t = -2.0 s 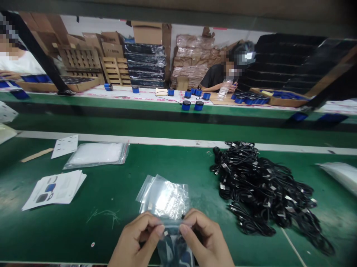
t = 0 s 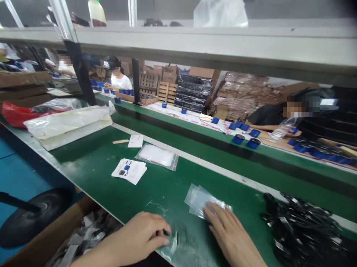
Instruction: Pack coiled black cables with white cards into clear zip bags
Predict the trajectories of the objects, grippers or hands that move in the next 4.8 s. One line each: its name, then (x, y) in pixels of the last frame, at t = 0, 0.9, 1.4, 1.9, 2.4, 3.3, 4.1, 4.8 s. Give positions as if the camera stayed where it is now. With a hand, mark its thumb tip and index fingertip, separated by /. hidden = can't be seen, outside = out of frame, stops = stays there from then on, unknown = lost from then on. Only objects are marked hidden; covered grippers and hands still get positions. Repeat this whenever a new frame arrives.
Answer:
left hand: (168, 238)/(174, 238) (165, 168)/(164, 152) (167, 167)/(162, 154) (167, 167)/(165, 153) (168, 168)/(165, 154) (169, 169)/(169, 154) (166, 166)/(167, 155) (163, 167)/(168, 156)
right hand: (214, 222)/(204, 210) (173, 156)/(173, 156) (175, 157)/(175, 156) unknown

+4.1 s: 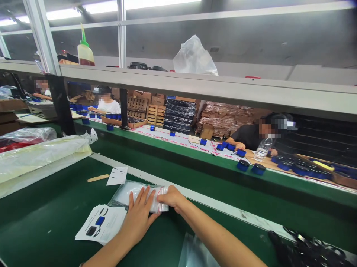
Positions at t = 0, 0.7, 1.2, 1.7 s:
thick stack of small clear zip bags: (152, 198) (163, 198) (197, 213) outside
left hand: (154, 209)/(155, 192) (150, 210)/(157, 193) (183, 235)/(177, 191) outside/(214, 228)
right hand: (154, 195)/(155, 193) (163, 193)/(162, 192) (197, 212)/(197, 207) outside/(232, 239)

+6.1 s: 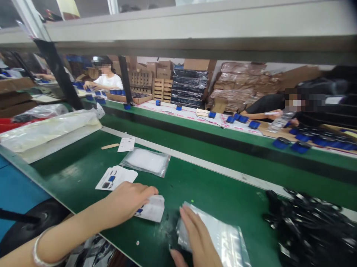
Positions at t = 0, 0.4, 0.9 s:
folded bunch of white cards: (150, 208) (156, 219) (155, 232)
left hand: (144, 197)/(153, 196) (153, 208)/(159, 200) (143, 211)/(140, 205)
right hand: (186, 241)/(180, 207) (170, 227)/(163, 223) (161, 238)/(166, 216)

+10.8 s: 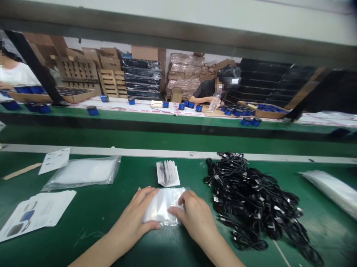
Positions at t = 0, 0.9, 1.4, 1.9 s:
single clear zip bag: hidden hidden (137, 205) (155, 255)
left hand: (155, 220)/(160, 193) (148, 197)/(153, 202) (130, 194)/(131, 202) (147, 236)/(150, 242)
right hand: (174, 206)/(179, 206) (182, 203)/(182, 212) (173, 219)/(174, 188) (164, 250)/(168, 264)

